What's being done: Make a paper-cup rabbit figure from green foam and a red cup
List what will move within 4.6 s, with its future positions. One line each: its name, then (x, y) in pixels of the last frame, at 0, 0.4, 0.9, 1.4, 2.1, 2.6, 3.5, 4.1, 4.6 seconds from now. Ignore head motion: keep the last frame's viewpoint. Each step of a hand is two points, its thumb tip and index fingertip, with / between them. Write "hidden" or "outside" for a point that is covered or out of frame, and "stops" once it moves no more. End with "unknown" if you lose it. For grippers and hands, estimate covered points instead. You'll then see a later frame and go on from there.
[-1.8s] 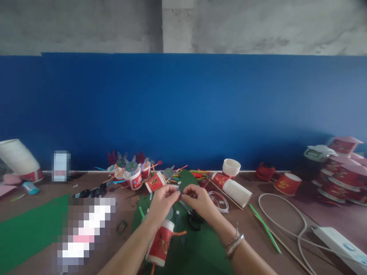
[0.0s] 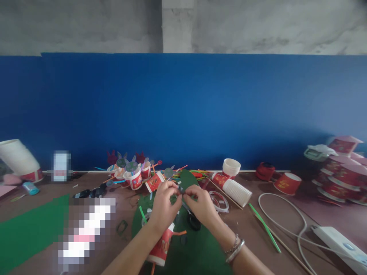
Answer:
red paper-cup rabbit figure with straw arms: (161, 246) (161, 246) (161, 246) (160, 241) (180, 238) (180, 237) (181, 237) (182, 238) (185, 240)
left hand: (179, 195)/(181, 197) (177, 194)/(178, 196) (175, 198)/(176, 200) (165, 207)/(165, 191) (178, 203)/(176, 187) (178, 203)/(176, 187) (180, 202)/(177, 187) (179, 202)/(177, 187) (180, 206)/(179, 188)
right hand: (186, 195)/(185, 200) (189, 194)/(186, 197) (185, 198)/(180, 195) (184, 196)/(185, 197) (184, 194)/(186, 197) (185, 194)/(186, 196) (185, 194)/(185, 194) (183, 198)/(184, 193) (186, 201)/(185, 188)

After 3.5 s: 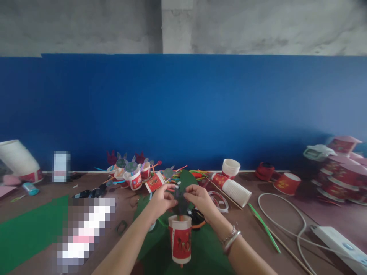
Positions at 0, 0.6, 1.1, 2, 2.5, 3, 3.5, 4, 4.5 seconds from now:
red paper-cup rabbit figure with straw arms: (181, 238) (182, 238) (184, 240) (183, 237) (179, 226) (171, 223) (166, 227) (162, 238) (163, 245)
small dark foam cutout: hidden hidden hidden hidden hidden hidden hidden (179, 217) (182, 196)
left hand: (180, 202)/(177, 187) (179, 203)/(177, 187) (180, 206)/(178, 188) (182, 197)/(176, 202) (175, 192)/(172, 196) (172, 185)/(170, 184) (170, 189)/(169, 184) (163, 203)/(165, 192) (178, 208)/(184, 188)
right hand: (184, 195)/(185, 194) (183, 198)/(183, 193) (186, 201)/(184, 188) (186, 196)/(185, 185) (190, 195)/(189, 200) (185, 209)/(184, 209) (179, 200)/(179, 211) (183, 222)/(177, 216) (184, 203)/(181, 200)

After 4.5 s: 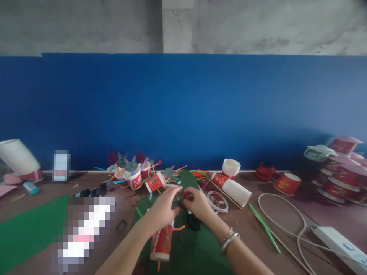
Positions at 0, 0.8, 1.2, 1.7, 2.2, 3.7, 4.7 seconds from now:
white double-sided tape roll: (218, 202) (208, 204) (185, 188) (183, 187) (184, 187) (220, 204) (220, 204)
left hand: (178, 208)/(184, 188) (178, 189)/(182, 192) (182, 200)/(187, 183) (181, 193)/(183, 194) (181, 193)/(183, 195) (172, 185)/(181, 189) (171, 184)/(179, 182)
right hand: (184, 203)/(181, 199) (208, 195)/(205, 195) (188, 194)/(184, 194) (187, 193)/(184, 198) (187, 194)/(185, 201) (186, 187)/(187, 191) (180, 209)/(176, 211)

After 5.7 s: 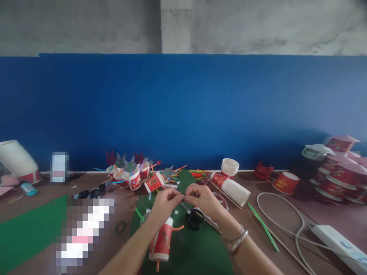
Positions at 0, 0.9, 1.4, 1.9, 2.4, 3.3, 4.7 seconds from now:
small dark foam cutout: (184, 196) (155, 175) (162, 179) (165, 182) (171, 188) (171, 190) (179, 192)
short white tape strip: hidden hidden hidden (190, 196) (192, 193) (179, 192) (182, 192)
left hand: (184, 195)/(183, 200) (156, 174)/(156, 178) (165, 179)/(165, 182) (166, 180)/(167, 185) (171, 187)/(173, 190) (170, 191)/(171, 199) (174, 194)/(177, 196)
right hand: (185, 197)/(187, 200) (199, 195)/(194, 188) (210, 193)/(205, 195) (195, 198)/(188, 192) (196, 197)/(197, 195) (185, 196)/(185, 197) (183, 193)/(179, 195)

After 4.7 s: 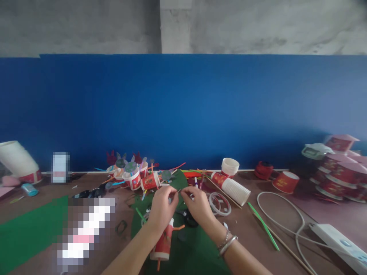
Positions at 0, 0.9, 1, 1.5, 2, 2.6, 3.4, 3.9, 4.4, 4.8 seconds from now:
red paper-cup rabbit figure with straw arms: (163, 243) (163, 243) (163, 243) (163, 243) (163, 243) (163, 243) (167, 216) (173, 208) stops
small dark foam cutout: (179, 192) (181, 194) (181, 194) (178, 191) (176, 187) (180, 194) (191, 185) (188, 186) stops
short white tape strip: (182, 191) (187, 191) (187, 191) (190, 191) hidden hidden hidden hidden hidden hidden
left hand: (174, 193)/(177, 196) (177, 196)/(180, 200) (177, 196)/(180, 199) (175, 193)/(179, 195) (176, 192)/(178, 188) (176, 193)/(177, 196) (170, 203)/(166, 209) (174, 195)/(170, 202) stops
right hand: (183, 192)/(180, 195) (184, 195)/(179, 198) (185, 195)/(180, 197) (194, 191)/(193, 197) (186, 188)/(186, 195) (184, 197)/(181, 190) (191, 187)/(191, 185) (190, 184)/(191, 185) stops

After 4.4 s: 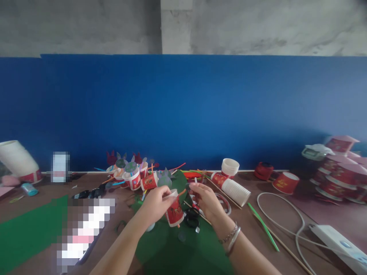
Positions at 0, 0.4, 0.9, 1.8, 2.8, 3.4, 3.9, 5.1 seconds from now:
right hand: (190, 185)/(190, 187) (189, 185)/(190, 187) (188, 187)/(190, 189) (188, 187)/(191, 187) (190, 187)/(192, 186) (186, 185)/(187, 193) (186, 187)/(189, 195) (189, 186)/(194, 194)

